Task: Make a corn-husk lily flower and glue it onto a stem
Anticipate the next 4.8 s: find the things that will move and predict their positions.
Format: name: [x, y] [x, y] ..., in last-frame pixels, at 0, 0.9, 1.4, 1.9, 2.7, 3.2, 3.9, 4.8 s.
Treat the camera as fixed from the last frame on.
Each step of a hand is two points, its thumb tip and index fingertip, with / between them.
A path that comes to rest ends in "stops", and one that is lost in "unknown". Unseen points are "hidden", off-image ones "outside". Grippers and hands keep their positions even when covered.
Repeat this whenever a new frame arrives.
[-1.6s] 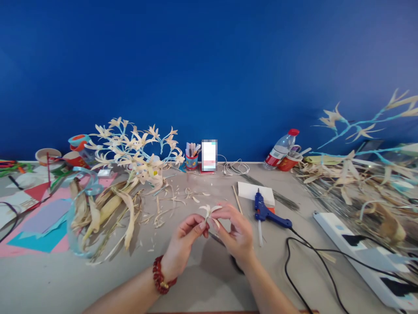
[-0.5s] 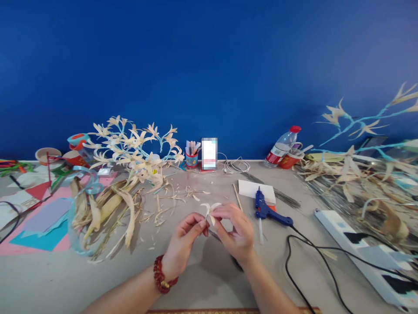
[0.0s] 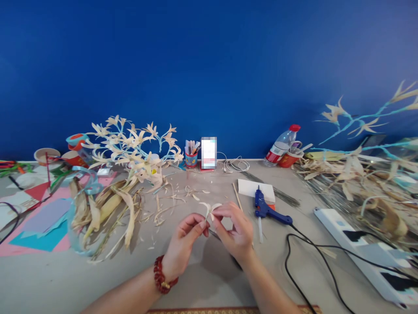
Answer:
small corn-husk lily flower: [209, 210] [209, 217] [208, 217] [209, 218] [208, 219] [207, 216] [207, 215] [208, 218]
right hand: [215, 218]/[213, 217] [213, 222]/[212, 221] [215, 229]/[214, 225] [213, 225]/[215, 226] [213, 226]/[212, 227] stops

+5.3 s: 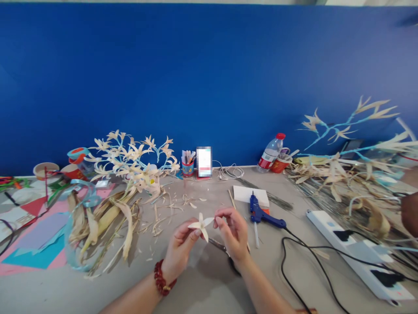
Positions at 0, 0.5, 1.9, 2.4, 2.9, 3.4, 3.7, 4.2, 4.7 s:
small corn-husk lily flower: [202, 225] [179, 206] [187, 209] [182, 209] stops
blue hot glue gun: [257, 212] [257, 212] [279, 196] [206, 245] stops
left hand: [198, 229]/[201, 234] [180, 218]/[181, 216] [185, 223]/[186, 223] [180, 222]/[182, 224] stops
right hand: [219, 219]/[216, 219] [212, 207]/[208, 205] [276, 201]/[268, 194] [210, 250]/[205, 244] [206, 245]/[205, 242] stops

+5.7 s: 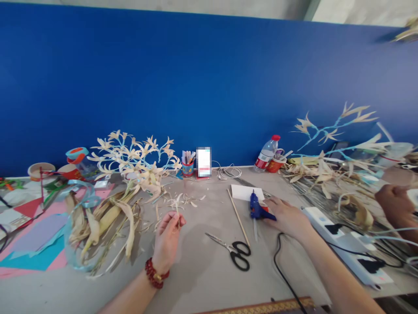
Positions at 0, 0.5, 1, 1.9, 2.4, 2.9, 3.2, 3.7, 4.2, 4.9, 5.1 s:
small corn-husk lily flower: [176, 203] [177, 203] [171, 199] [186, 211] [190, 212] [190, 212] [190, 212] [191, 212] [193, 218] [194, 224] [194, 224]
corn-husk petal: [193, 204] [194, 205] [186, 209] [195, 216] [191, 215] [191, 215] [191, 215] [192, 215] [194, 222] [196, 228] [196, 228]
left hand: [177, 216]/[179, 218] [178, 217]/[179, 219] [173, 212]/[173, 210] [187, 221]/[188, 226] [190, 224]/[191, 227] [190, 224]/[191, 229] [190, 224]/[191, 228] [191, 224]/[191, 229] [190, 227]/[191, 228] [191, 229]/[194, 233] [191, 230]/[193, 236]
right hand: [265, 213]/[261, 203] [195, 207]/[198, 206] [190, 211]/[188, 207] [201, 217]/[198, 218] [198, 216]/[196, 218] [199, 215]/[197, 217] [199, 217]/[197, 218] [199, 216]/[196, 217] [198, 220]/[199, 207] [198, 227]/[196, 222] [198, 228]/[195, 223]

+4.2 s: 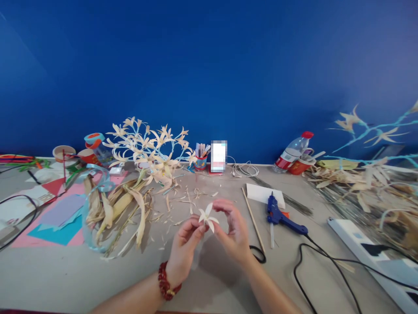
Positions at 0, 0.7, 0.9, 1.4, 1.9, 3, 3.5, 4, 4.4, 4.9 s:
small corn-husk lily flower: [207, 217] [208, 225] [208, 224] [208, 227] [208, 228] [210, 221] [211, 222] [205, 215] [208, 219] [210, 221]
corn-husk petal: [212, 226] [213, 234] [212, 235] [212, 239] [212, 240] [214, 231] [215, 231] hidden hidden hidden
left hand: [203, 227]/[204, 228] [204, 229]/[208, 234] [204, 230]/[206, 237] [205, 232]/[207, 235] [204, 233]/[206, 237] [206, 230]/[208, 232] [207, 230]/[210, 232] [206, 228]/[207, 229] [207, 230]/[208, 229] [207, 232]/[209, 234]
right hand: [213, 221]/[215, 206] [213, 229]/[211, 223] [214, 230]/[211, 225] [214, 232]/[211, 226] [217, 236]/[217, 226] [216, 230]/[215, 225] [214, 228]/[215, 225] [213, 222]/[212, 221] [213, 225]/[213, 225] [213, 228]/[213, 228]

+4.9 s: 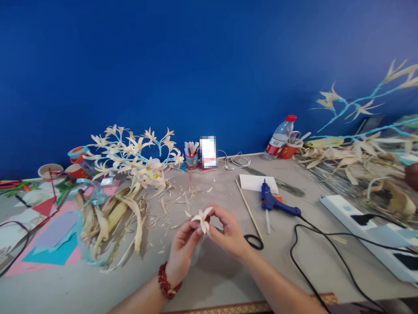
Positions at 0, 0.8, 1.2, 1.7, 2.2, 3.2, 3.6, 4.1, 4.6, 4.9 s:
small corn-husk lily flower: [202, 219] [205, 222] [204, 224] [193, 210] [191, 210] [189, 206] [194, 210] [196, 211] [193, 213] [192, 213]
left hand: [200, 230]/[202, 231] [201, 232]/[205, 232] [201, 233]/[205, 235] [195, 224]/[196, 228] [195, 222]/[196, 228] [192, 219]/[193, 222] [197, 220]/[198, 221] [193, 222]/[192, 215] stops
right hand: [204, 225]/[204, 226] [203, 227]/[201, 229] [203, 229]/[203, 229] [206, 215]/[204, 210] [208, 209]/[208, 215] [204, 211]/[204, 214] [200, 219]/[200, 220] [199, 219]/[201, 224] stops

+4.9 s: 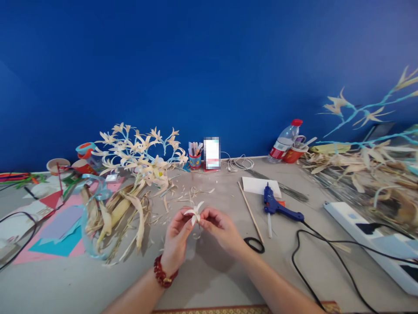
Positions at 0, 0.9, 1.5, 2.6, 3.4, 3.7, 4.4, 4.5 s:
small corn-husk lily flower: [195, 213] [195, 215] [193, 217] [193, 223] [200, 226] [200, 227] [203, 229] [203, 229]
left hand: [193, 220]/[192, 215] [194, 220]/[194, 218] [195, 222]/[194, 219] [197, 226]/[195, 225] [201, 230]/[202, 226] [202, 231]/[201, 228] [201, 230]/[201, 234] [201, 230]/[201, 234]
right hand: [200, 220]/[203, 225] [200, 222]/[202, 227] [199, 222]/[201, 228] [203, 225]/[205, 227] [204, 230]/[204, 227] [205, 230]/[205, 229] [203, 233]/[206, 232] [204, 232]/[207, 233]

